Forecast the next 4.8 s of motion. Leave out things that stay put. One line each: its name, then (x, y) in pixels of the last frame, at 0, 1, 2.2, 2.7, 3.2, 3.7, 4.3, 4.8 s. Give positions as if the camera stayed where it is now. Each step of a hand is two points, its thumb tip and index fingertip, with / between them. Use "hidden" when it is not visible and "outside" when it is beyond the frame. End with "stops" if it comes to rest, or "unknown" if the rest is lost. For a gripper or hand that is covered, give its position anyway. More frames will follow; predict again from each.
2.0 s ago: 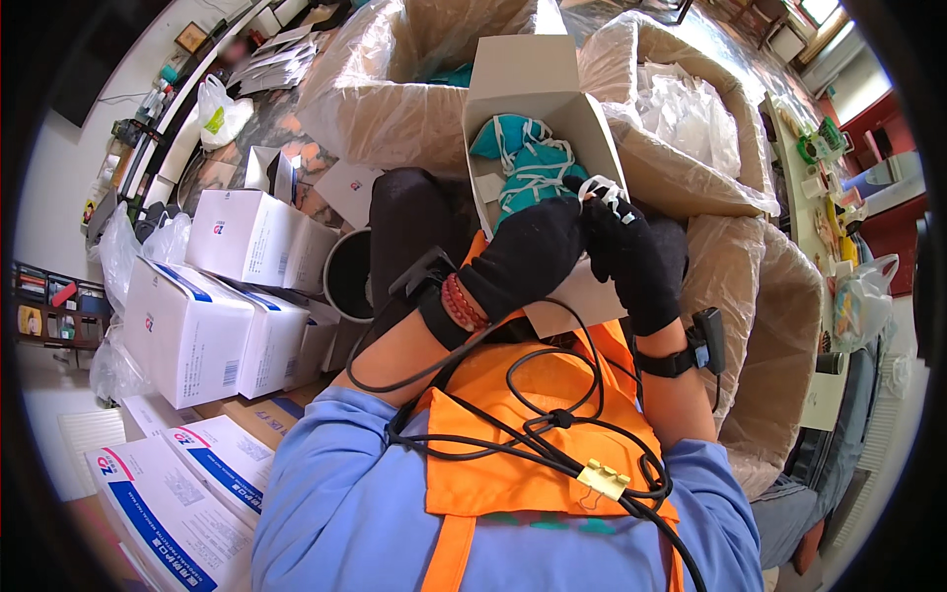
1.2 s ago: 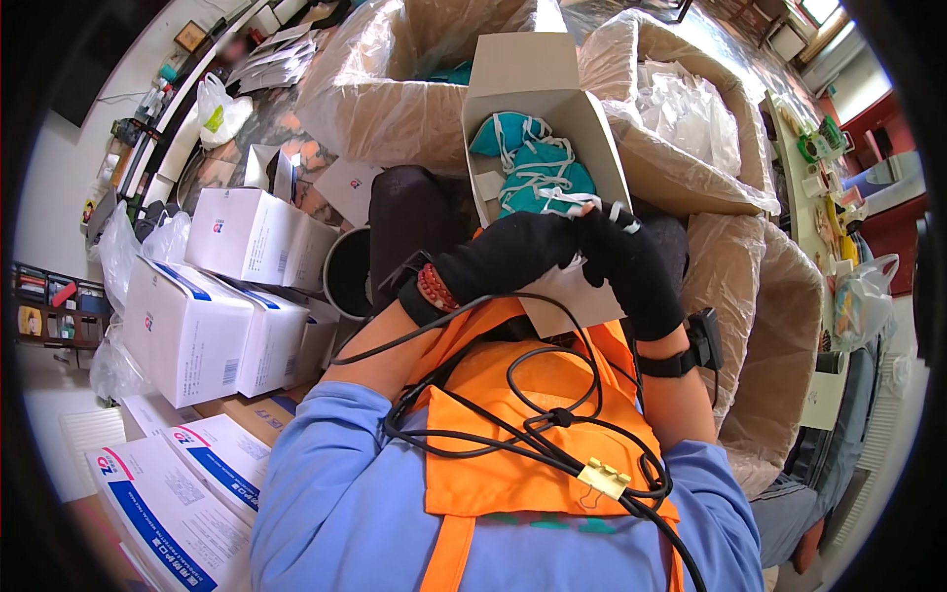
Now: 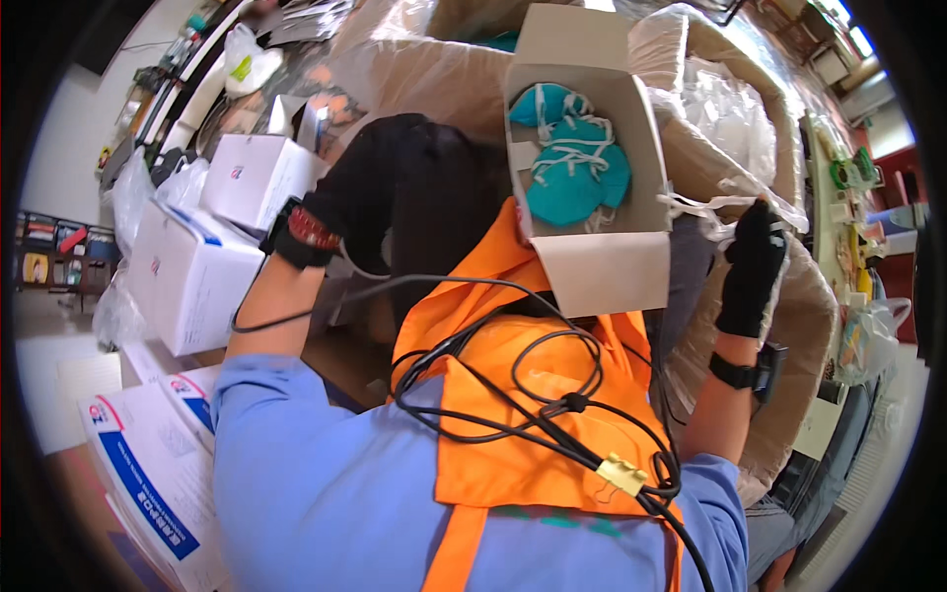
bunch of white elastic straps: (710, 215) (659, 168) (633, 185) (662, 206) (583, 227) (834, 280) (753, 358) hidden
left hand: (425, 164)/(433, 157) (623, 214)/(634, 204) (596, 204)/(604, 245) (578, 247)/(565, 261) (554, 272)/(552, 278) (403, 184)/(412, 180) (414, 123)/(405, 119) (594, 164)/(624, 147)
right hand: (757, 213)/(748, 197) (675, 172)/(684, 146) (704, 175)/(688, 150) (698, 194)/(705, 181) (564, 249)/(559, 257) (834, 283)/(839, 262) (743, 362)/(746, 358) (772, 363)/(777, 361)

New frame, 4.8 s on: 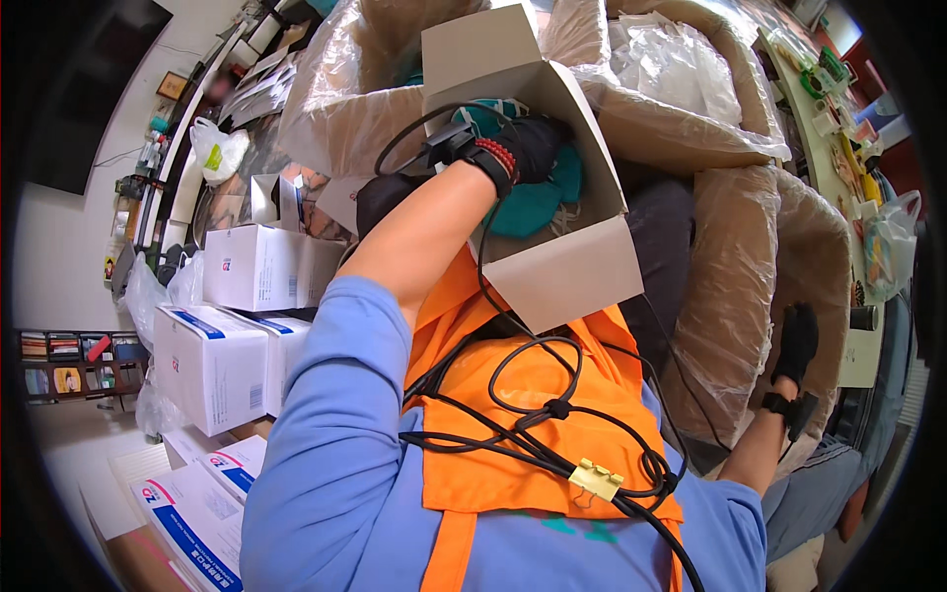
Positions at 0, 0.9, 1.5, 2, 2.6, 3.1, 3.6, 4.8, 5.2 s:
stack of teal face masks: (536, 195) (539, 220) (512, 152) (459, 156) (480, 145) (501, 129) (595, 121) (499, 239) (548, 163)
left hand: (544, 163)/(570, 135) (544, 226)/(566, 196) (529, 132)/(534, 122) (451, 125)/(457, 109) (496, 134)/(500, 115) (560, 160)/(549, 135) (470, 176)/(472, 132) (447, 126)/(430, 144) (507, 164)/(509, 170)
right hand: (792, 309)/(797, 305) (758, 247)/(763, 239) (582, 176)/(596, 160) (630, 136)/(629, 134) (600, 158)/(599, 141) (588, 167)/(577, 129) (649, 136)/(622, 164) (508, 242)/(509, 223) (584, 193)/(577, 195)

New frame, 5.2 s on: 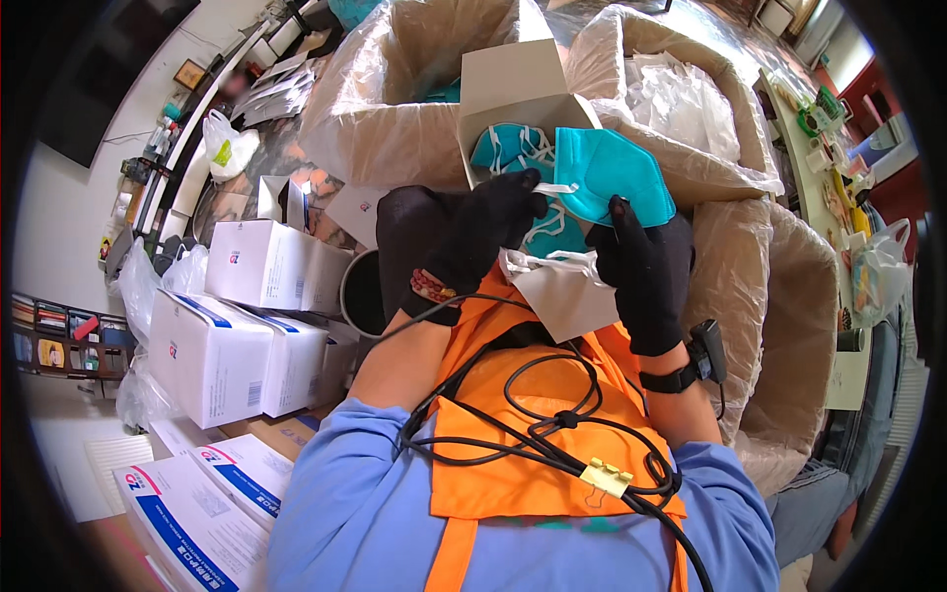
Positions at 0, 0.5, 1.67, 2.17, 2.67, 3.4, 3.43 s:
stack of teal face masks: (611, 176) (628, 197) (633, 186) (573, 225) (638, 186) (608, 191) (612, 192)
left hand: (538, 184)/(538, 190) (575, 222)/(569, 197) (589, 236)/(583, 217) (486, 177)/(488, 182) (558, 198)/(565, 186) (584, 253)/(586, 243) (581, 248)/(583, 245)
right hand: (608, 215)/(601, 216) (597, 222)/(616, 208) (620, 200)/(617, 209) (538, 256)/(541, 255) (620, 210)/(607, 216) (592, 230)/(593, 230) (589, 230)/(589, 227)

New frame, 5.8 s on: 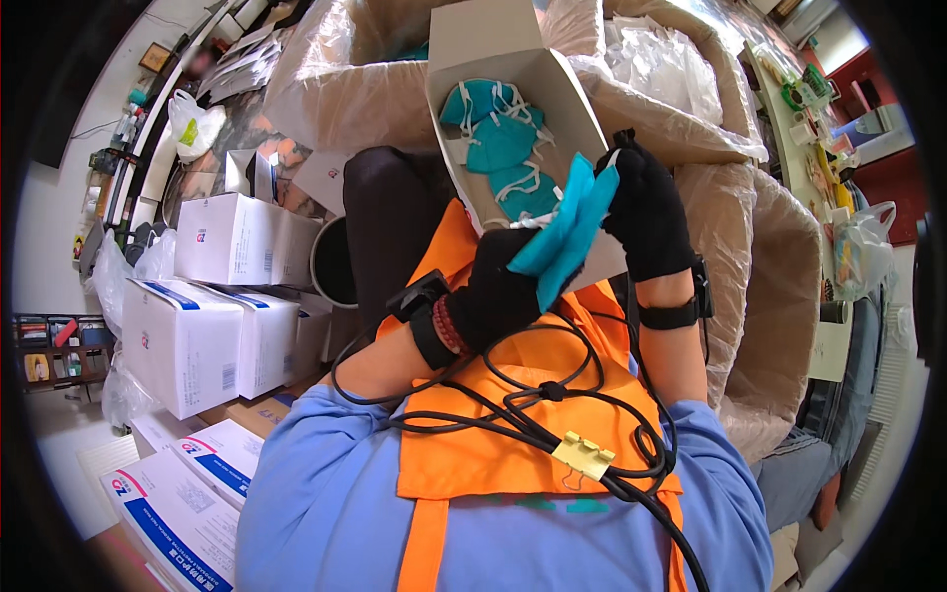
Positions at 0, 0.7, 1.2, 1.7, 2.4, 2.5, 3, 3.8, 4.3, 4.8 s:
stack of teal face masks: (570, 229) outside hidden hidden hidden hidden hidden hidden hidden hidden
bunch of white elastic straps: (536, 222) (663, 203) (652, 147) (536, 183) (582, 143) (583, 142) (588, 141) (600, 158) (611, 160) (584, 168)
left hand: (564, 272)/(576, 244) outside outside (577, 59)/(586, 81) (563, 137)/(569, 143) (556, 148)/(563, 153) (589, 177)/(585, 156) (577, 171)/(580, 185) (567, 187)/(573, 197) (557, 202)/(560, 211)
right hand: (622, 163)/(608, 153) (726, 161)/(724, 136) (652, 117)/(642, 90) (520, 130)/(513, 131) (594, 155)/(577, 109) (595, 137)/(579, 101) (609, 126)/(598, 95) (644, 109)/(619, 108) (650, 129)/(638, 115) (577, 190)/(572, 178)

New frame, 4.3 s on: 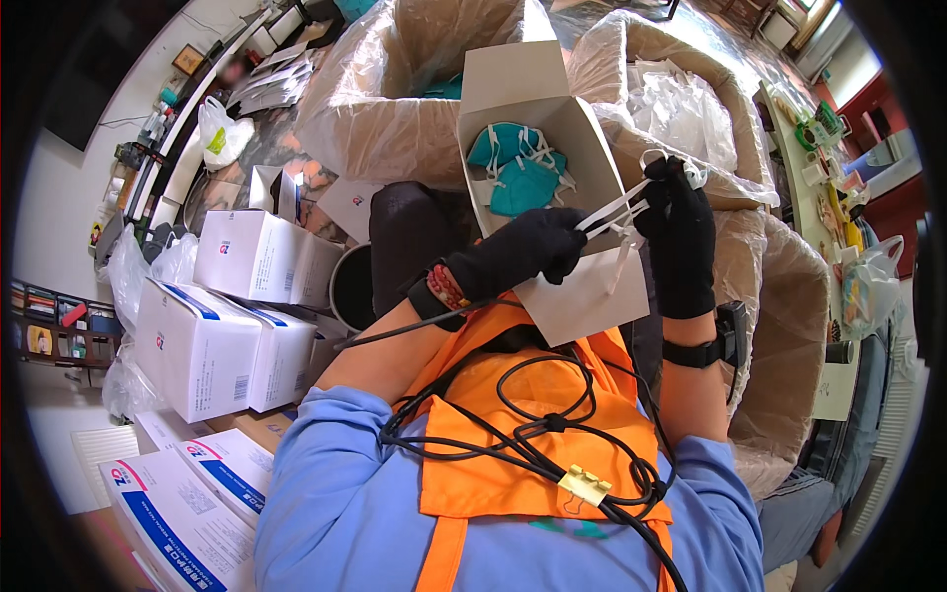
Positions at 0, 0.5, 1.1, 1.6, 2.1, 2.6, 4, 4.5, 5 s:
bunch of white elastic straps: (624, 210) (600, 217) (643, 233) (655, 378) (654, 236) (647, 225) (822, 321) (763, 354) (781, 336)
left hand: (583, 236)/(588, 244) (573, 250)/(575, 258) (582, 257)/(585, 285) (495, 309)/(506, 306) (360, 279)/(364, 267) (589, 262)/(612, 226) (377, 243)/(382, 243) (367, 212)/(360, 204) (532, 182)/(524, 173)
right hand: (662, 180)/(652, 166) (592, 239)/(588, 227) (609, 247)/(598, 238) (714, 322)/(721, 296) (736, 186)/(722, 144) (699, 169)/(688, 152) (806, 303)/(800, 278) (754, 356)/(758, 351) (776, 338)/(784, 333)

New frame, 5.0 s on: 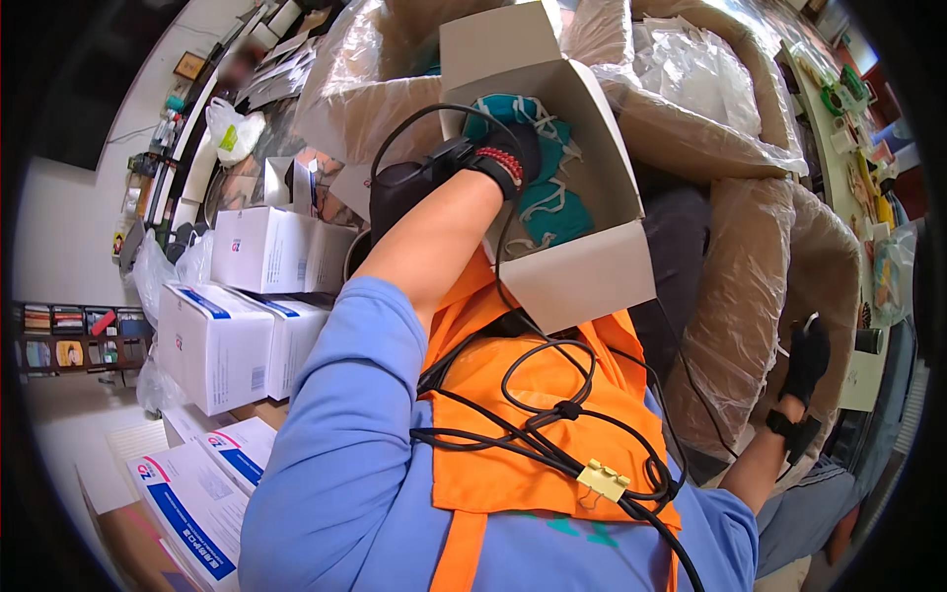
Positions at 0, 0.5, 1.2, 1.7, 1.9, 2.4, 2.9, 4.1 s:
stack of teal face masks: (536, 152) (557, 172) (558, 164) (561, 132) (558, 113) (522, 137) (562, 119) (575, 117)
left hand: (538, 154)/(530, 145) (563, 216)/(553, 183) (537, 165)/(533, 131) (524, 131)/(514, 100) (518, 124)/(512, 105) (497, 130)/(498, 121) (518, 123)/(535, 115) (534, 110)/(554, 105)
right hand: (804, 323)/(813, 318) (785, 325)/(800, 315) (820, 320)/(821, 320) (812, 278)/(814, 272) (722, 200)/(721, 186) (642, 167)/(635, 151) (615, 161)/(609, 142) (620, 177)/(625, 136)

